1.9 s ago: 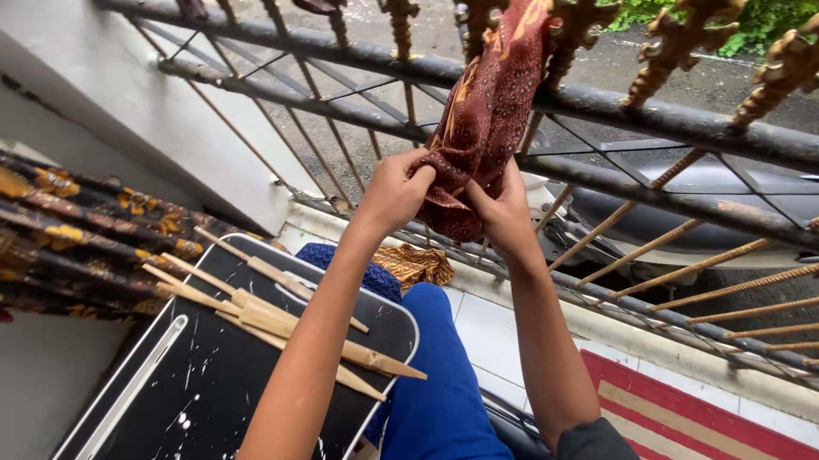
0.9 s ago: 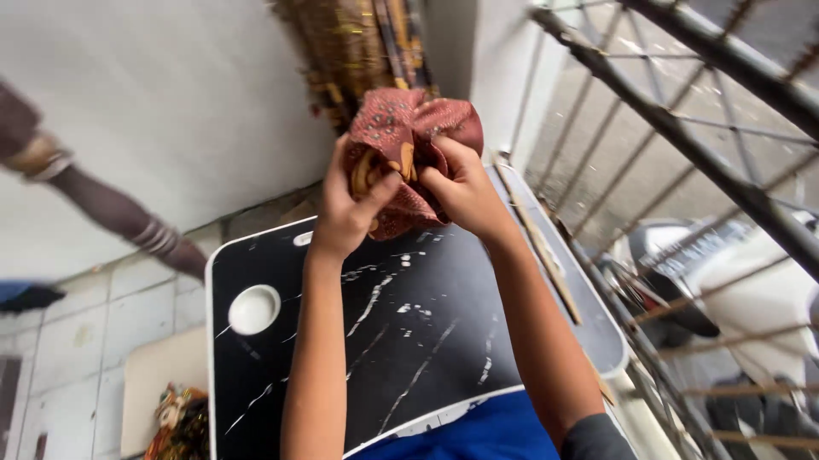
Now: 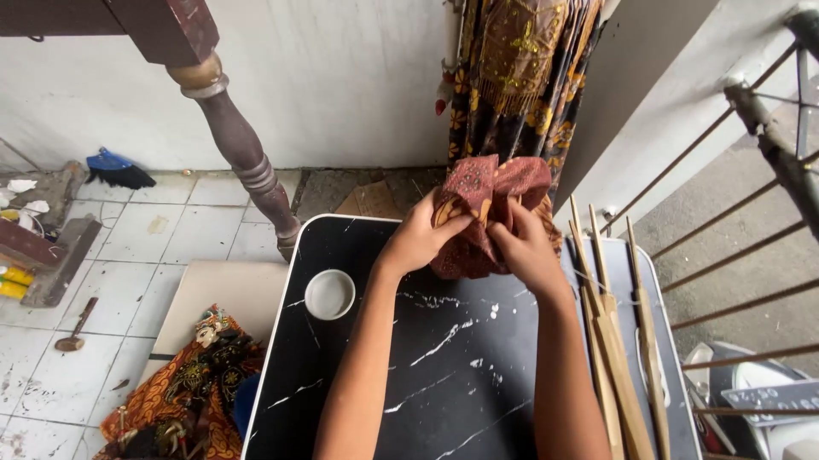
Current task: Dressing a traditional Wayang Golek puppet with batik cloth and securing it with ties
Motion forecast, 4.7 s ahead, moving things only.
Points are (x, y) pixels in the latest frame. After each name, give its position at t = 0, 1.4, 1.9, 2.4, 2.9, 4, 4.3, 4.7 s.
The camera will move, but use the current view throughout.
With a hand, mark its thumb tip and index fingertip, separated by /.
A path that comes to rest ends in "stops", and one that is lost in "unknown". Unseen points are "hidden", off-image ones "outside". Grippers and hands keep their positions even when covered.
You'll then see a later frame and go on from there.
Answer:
maroon and orange batik cloth: (486, 212) (465, 275) (470, 286) (476, 277) (478, 270) (484, 282) (489, 280) (482, 283)
left hand: (473, 219)/(469, 197) (441, 245)/(434, 242) (439, 204)/(442, 219) (428, 208)/(432, 198) (421, 203)/(428, 196) (444, 203)/(461, 208) (446, 204)/(458, 205) (436, 213)/(441, 199)
right hand: (486, 229)/(487, 228) (513, 249)/(501, 243) (536, 231)/(528, 241) (546, 226)/(538, 227) (560, 225)/(551, 215) (533, 228)/(530, 224) (497, 257)/(516, 222) (560, 216)/(546, 204)

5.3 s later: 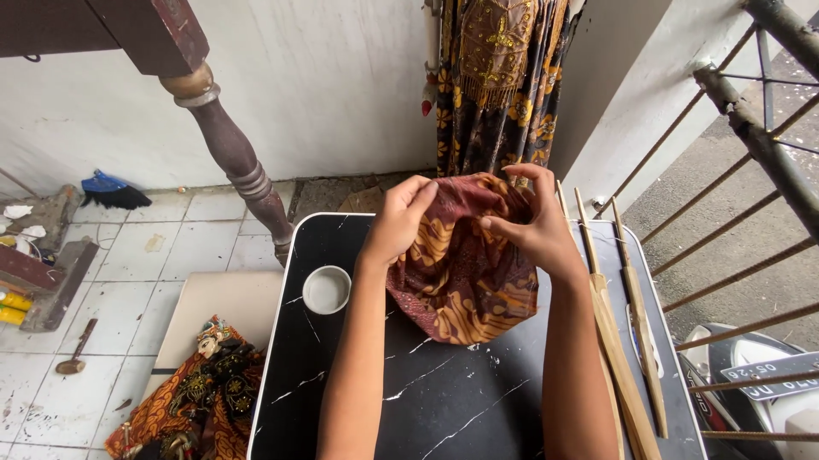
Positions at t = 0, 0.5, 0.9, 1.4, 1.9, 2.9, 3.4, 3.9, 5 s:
left hand: (435, 184)/(448, 191) (425, 179)/(433, 184) (461, 232)/(457, 188) (427, 184)/(436, 190) (416, 178)/(426, 185) (411, 172)/(419, 176) (398, 174)/(404, 176) (395, 177)/(399, 176) (409, 181)/(422, 194)
right hand: (478, 224)/(505, 173) (511, 189)/(506, 182) (488, 188)/(476, 186) (496, 219)/(503, 204) (491, 208)/(492, 199) (501, 208)/(496, 207) (481, 238)/(504, 189) (510, 201)/(503, 184) (502, 208)/(497, 203)

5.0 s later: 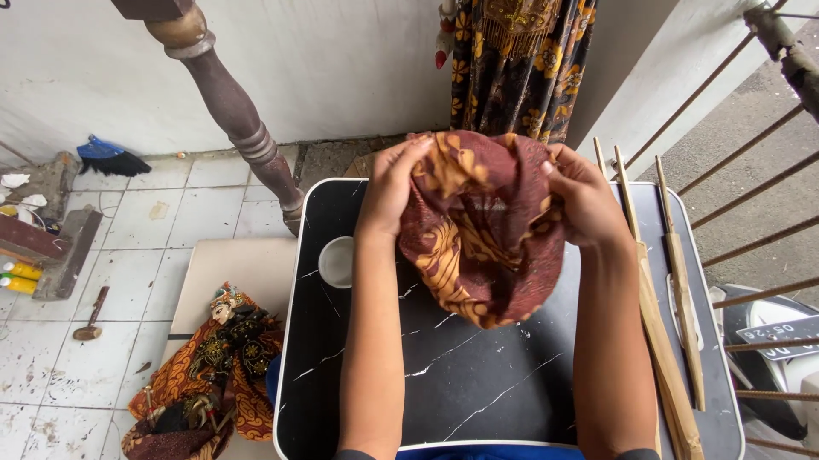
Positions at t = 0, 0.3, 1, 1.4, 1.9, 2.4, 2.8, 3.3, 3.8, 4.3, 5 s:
maroon and orange batik cloth: (482, 226) (488, 222) (484, 227) (487, 215) (497, 231) (494, 200) (487, 225) (482, 200) (492, 196) (489, 203) (523, 232)
left hand: (442, 136)/(457, 151) (410, 132)/(427, 142) (462, 152)/(471, 156) (420, 139)/(427, 139) (502, 215)/(494, 159) (448, 133)/(452, 148) (441, 154)/(438, 143) (419, 133)/(418, 125) (455, 174)/(436, 132) (450, 144)/(451, 143) (497, 221)/(500, 148)
right hand: (541, 168)/(536, 161) (540, 160)/(537, 138) (495, 217)/(529, 153) (555, 162)/(555, 135) (568, 147)/(557, 126) (539, 179)/(537, 156) (561, 159)/(566, 122) (519, 190)/(519, 159) (551, 149)/(567, 138) (514, 196)/(520, 142) (565, 181)/(549, 147)

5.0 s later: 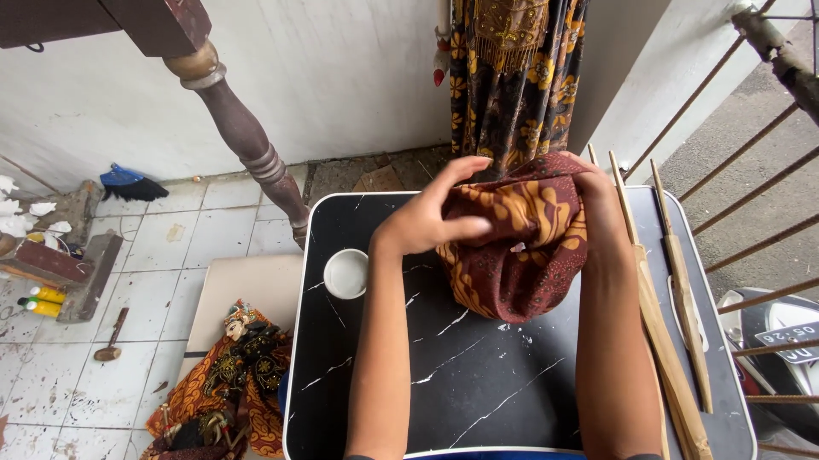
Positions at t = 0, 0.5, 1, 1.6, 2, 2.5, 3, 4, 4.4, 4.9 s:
maroon and orange batik cloth: (516, 236) (504, 211) (501, 219) (510, 225) (489, 191) (490, 187) (496, 214) (504, 227) (492, 211) (485, 216)
left hand: (488, 227)/(488, 157) (450, 158)/(449, 166) (439, 150)/(442, 152) (478, 218)/(477, 178) (457, 157)/(453, 143) (471, 190)/(450, 141) (488, 223)/(469, 134) (474, 181)/(462, 144) (459, 190)/(445, 133) (479, 188)/(466, 150)
right hand: (554, 186)/(537, 155) (496, 219)/(518, 145) (520, 183)/(523, 155) (550, 148)/(517, 160) (494, 190)/(542, 121) (518, 165)/(520, 151) (532, 171)/(523, 166) (554, 167)/(539, 146) (532, 190)/(544, 170) (507, 206)/(501, 178)

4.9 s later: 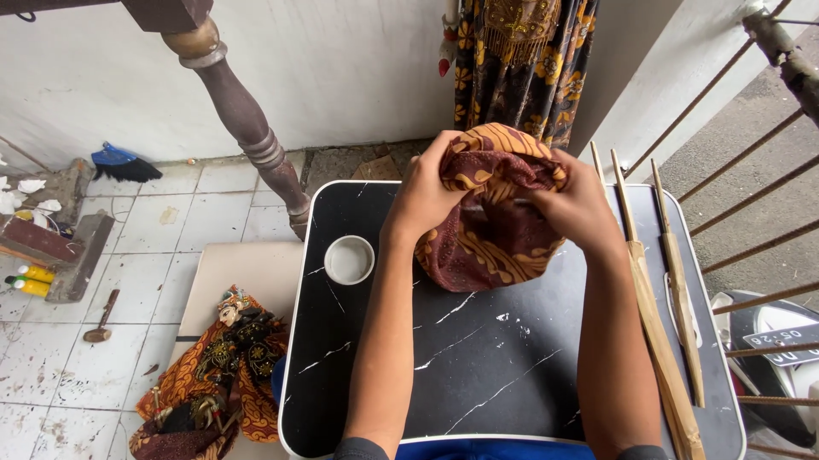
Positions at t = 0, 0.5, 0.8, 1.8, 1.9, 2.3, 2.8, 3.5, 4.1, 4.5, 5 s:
maroon and orange batik cloth: (493, 207) (493, 208) (494, 219) (496, 224) (497, 227) (498, 192) (505, 198) (496, 222) (481, 213) (483, 213) (494, 201)
left hand: (488, 179)/(477, 139) (448, 166)/(432, 135) (482, 204)/(467, 139) (472, 179)/(479, 154) (466, 166)/(476, 158) (426, 130)/(441, 137) (429, 186)/(426, 146) (456, 141)/(465, 154) (424, 136)/(430, 134) (413, 141)/(416, 136) (496, 194)/(441, 111)
right hand: (515, 198)/(511, 170) (539, 185)/(534, 166) (521, 190)/(536, 167) (534, 188)/(540, 168) (524, 198)/(532, 181) (523, 201)/(561, 145) (565, 170)/(553, 150) (507, 192)/(518, 146) (526, 176)/(533, 138) (527, 215)/(513, 159) (502, 206)/(535, 122)

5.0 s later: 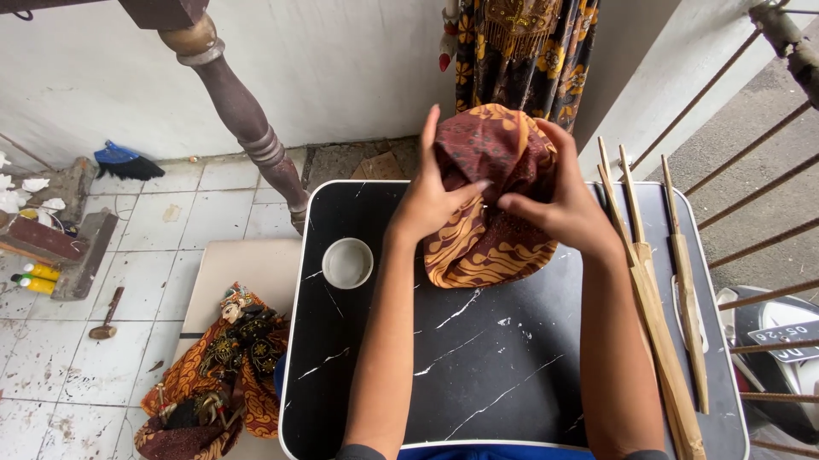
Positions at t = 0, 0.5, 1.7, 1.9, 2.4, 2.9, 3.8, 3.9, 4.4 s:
maroon and orange batik cloth: (491, 198) (496, 195) (486, 218) (492, 231) (498, 238) (504, 255) (516, 244) stops
left hand: (494, 190)/(437, 106) (448, 189)/(443, 114) (456, 190)/(451, 145) (467, 233)/(457, 149) (453, 183)/(453, 144) (502, 240)/(494, 155) (515, 141)/(514, 143) (519, 143)/(518, 144) (544, 145)/(544, 143)
right hand: (501, 203)/(533, 116) (530, 166)/(566, 128) (514, 210)/(514, 159) (532, 202)/(532, 158) (519, 224)/(521, 158) (514, 228)/(519, 163) (572, 154)/(572, 126) (576, 154)/(577, 125) (647, 151)/(647, 128)

